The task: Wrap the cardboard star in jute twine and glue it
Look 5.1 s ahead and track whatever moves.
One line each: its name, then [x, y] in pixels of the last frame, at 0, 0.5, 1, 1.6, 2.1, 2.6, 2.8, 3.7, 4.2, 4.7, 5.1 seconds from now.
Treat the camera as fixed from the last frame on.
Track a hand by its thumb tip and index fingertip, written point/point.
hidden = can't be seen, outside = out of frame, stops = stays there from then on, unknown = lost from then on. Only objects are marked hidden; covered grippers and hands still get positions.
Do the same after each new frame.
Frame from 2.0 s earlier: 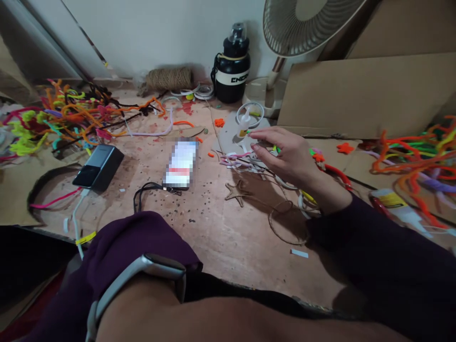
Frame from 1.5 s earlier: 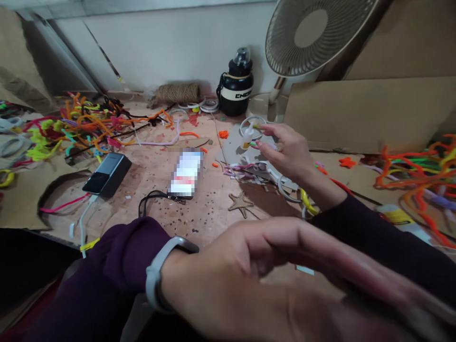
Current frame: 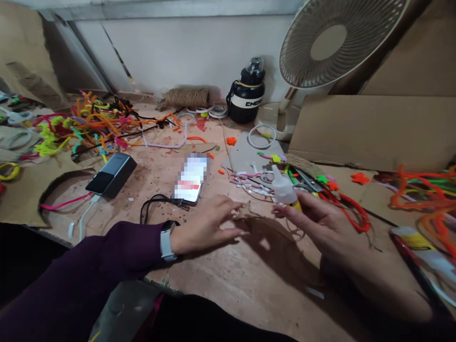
small glue bottle with yellow label: [286, 193] [274, 203] [269, 205] [270, 207] [270, 208] [270, 208] [270, 209] [272, 212] [302, 192] [285, 196] [275, 199]
left hand: [251, 238]/[249, 208] [245, 225]/[242, 201] [242, 221]/[242, 203] stops
right hand: [279, 211]/[270, 195] [269, 207]/[269, 195] [263, 206]/[266, 199] [264, 206]/[266, 200] [264, 208]/[265, 201] [264, 208]/[265, 201] [265, 209]/[264, 203] [265, 213]/[267, 206] [290, 188]/[288, 191] unknown

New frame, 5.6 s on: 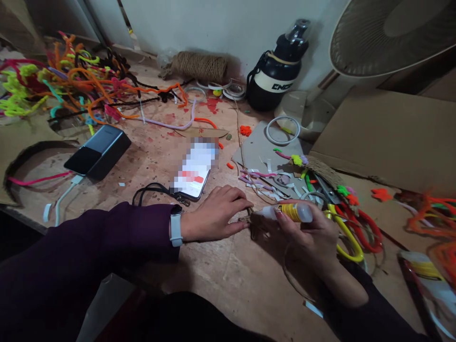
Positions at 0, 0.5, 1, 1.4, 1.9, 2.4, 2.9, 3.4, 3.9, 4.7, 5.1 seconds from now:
small glue bottle with yellow label: [288, 212] [287, 212] [285, 210] [285, 211] [286, 212] [285, 214] [293, 216] [295, 217] [292, 219] [289, 219] [288, 219]

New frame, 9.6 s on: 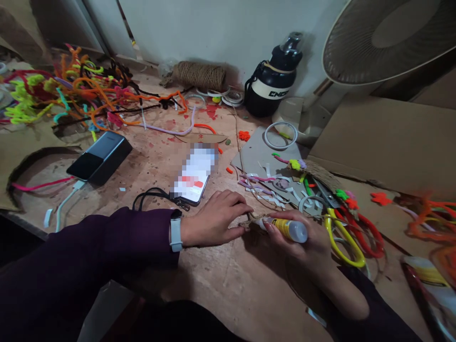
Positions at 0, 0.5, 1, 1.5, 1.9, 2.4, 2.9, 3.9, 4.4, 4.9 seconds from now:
small glue bottle with yellow label: [284, 228] [282, 231] [277, 233] [283, 231] [285, 229] [289, 228] [294, 225] [295, 235] [298, 239] [293, 235]
right hand: [268, 225]/[269, 220] [265, 228]/[266, 222] [261, 231]/[261, 225] [266, 228]/[268, 222] [268, 226]/[270, 222] [274, 223]/[275, 219] [276, 220]/[278, 219] [276, 229]/[280, 229] [277, 233]/[279, 233] [273, 229]/[275, 227]

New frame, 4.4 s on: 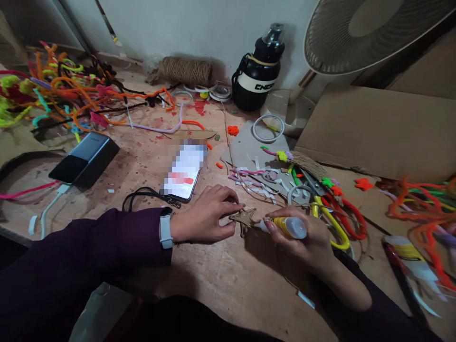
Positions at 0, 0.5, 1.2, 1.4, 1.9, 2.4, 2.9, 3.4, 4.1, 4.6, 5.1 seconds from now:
small glue bottle with yellow label: [284, 226] [281, 223] [277, 216] [277, 213] [277, 214] [280, 217] [272, 226] [271, 230] [270, 230] [273, 226] [273, 220]
left hand: [234, 223]/[245, 209] [235, 223]/[245, 210] [243, 232]/[247, 224] [249, 239]/[251, 233] [239, 235]/[242, 233] [232, 230]/[237, 227] stops
right hand: [265, 223]/[267, 222] [262, 219]/[264, 217] [262, 212]/[265, 213] [262, 211]/[266, 214] [261, 212]/[266, 215] [262, 213]/[266, 212] [255, 223]/[259, 219] [255, 228]/[255, 224] [255, 229]/[256, 226] [257, 221]/[257, 220] [258, 216]/[258, 215]

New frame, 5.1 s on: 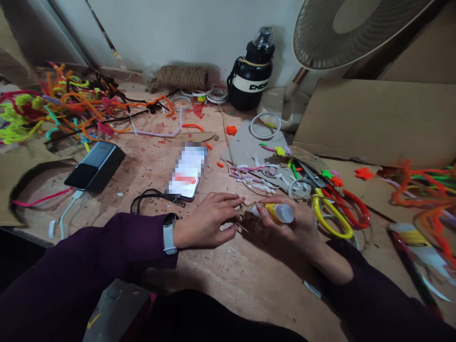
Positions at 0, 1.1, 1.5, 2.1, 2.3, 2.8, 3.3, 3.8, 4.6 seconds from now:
small glue bottle with yellow label: [274, 212] [270, 213] [270, 211] [275, 208] [276, 207] [272, 216] [270, 221] [271, 216] [281, 213]
right hand: [259, 209]/[259, 208] [256, 211]/[257, 210] [258, 209]/[258, 206] [262, 207]/[262, 204] [263, 205]/[265, 203] [258, 215]/[259, 214] [256, 222]/[256, 218] [258, 215]/[258, 214] [266, 213]/[269, 212]

